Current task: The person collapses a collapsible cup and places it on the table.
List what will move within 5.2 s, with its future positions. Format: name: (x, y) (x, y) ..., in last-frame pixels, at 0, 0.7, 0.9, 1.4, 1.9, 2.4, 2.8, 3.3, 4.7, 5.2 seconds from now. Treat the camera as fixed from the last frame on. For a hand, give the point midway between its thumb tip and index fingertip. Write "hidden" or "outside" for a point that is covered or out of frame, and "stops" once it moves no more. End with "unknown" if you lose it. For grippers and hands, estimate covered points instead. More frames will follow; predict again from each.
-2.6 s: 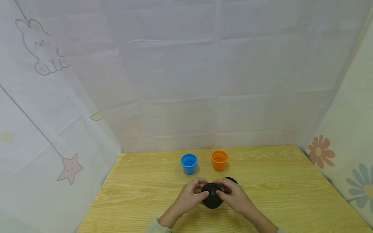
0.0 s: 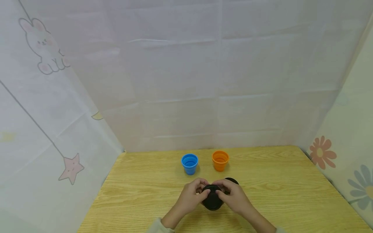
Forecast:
black collapsible cup: (213, 197) (212, 194) (211, 195) (210, 195) (211, 192) (212, 194) (213, 193) (211, 191) (200, 192) (196, 192)
left hand: (205, 188) (203, 187) (203, 188) (202, 189) (203, 191) (203, 197) (199, 190) (197, 184) (189, 187) (185, 187)
right hand: (209, 188) (210, 186) (209, 187) (211, 183) (212, 186) (212, 187) (213, 186) (212, 182) (201, 185) (196, 185)

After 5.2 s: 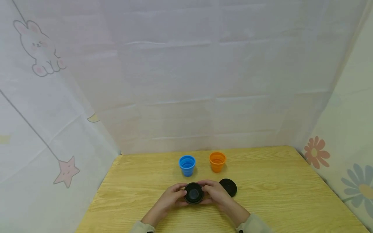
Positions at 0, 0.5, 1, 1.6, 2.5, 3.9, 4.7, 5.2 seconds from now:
blue collapsible cup: (187, 166) (187, 166) (187, 166) (187, 166) (187, 166) (189, 168) (194, 178) (199, 188)
left hand: (183, 189) (180, 189) (179, 189) (177, 185) (178, 166) (181, 165) (186, 168) (190, 177)
right hand: (194, 186) (191, 187) (188, 186) (192, 183) (188, 166) (187, 163) (193, 168) (197, 177)

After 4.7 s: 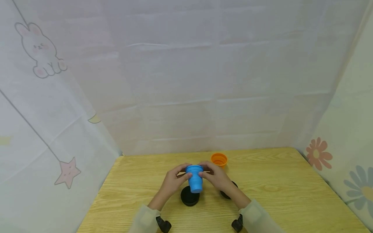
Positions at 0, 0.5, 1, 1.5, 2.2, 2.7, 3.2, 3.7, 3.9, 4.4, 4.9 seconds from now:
blue collapsible cup: (195, 179) (200, 189) (203, 198) (206, 198) (207, 198) (208, 202) stops
left hand: (187, 169) (191, 178) (194, 187) (196, 190) (197, 191) (199, 194) (201, 196) (201, 199) stops
right hand: (194, 169) (198, 178) (201, 187) (205, 189) (208, 189) (208, 195) stops

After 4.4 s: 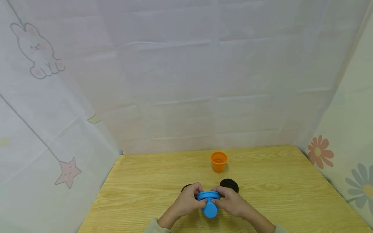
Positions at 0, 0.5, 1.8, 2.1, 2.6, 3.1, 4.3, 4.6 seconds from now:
blue collapsible cup: (210, 203) (210, 202) (211, 200) (210, 200) (208, 194) (209, 194) stops
left hand: (201, 200) (201, 198) (204, 193) (203, 193) (199, 187) stops
right hand: (205, 197) (206, 196) (208, 194) (207, 193) (209, 186) stops

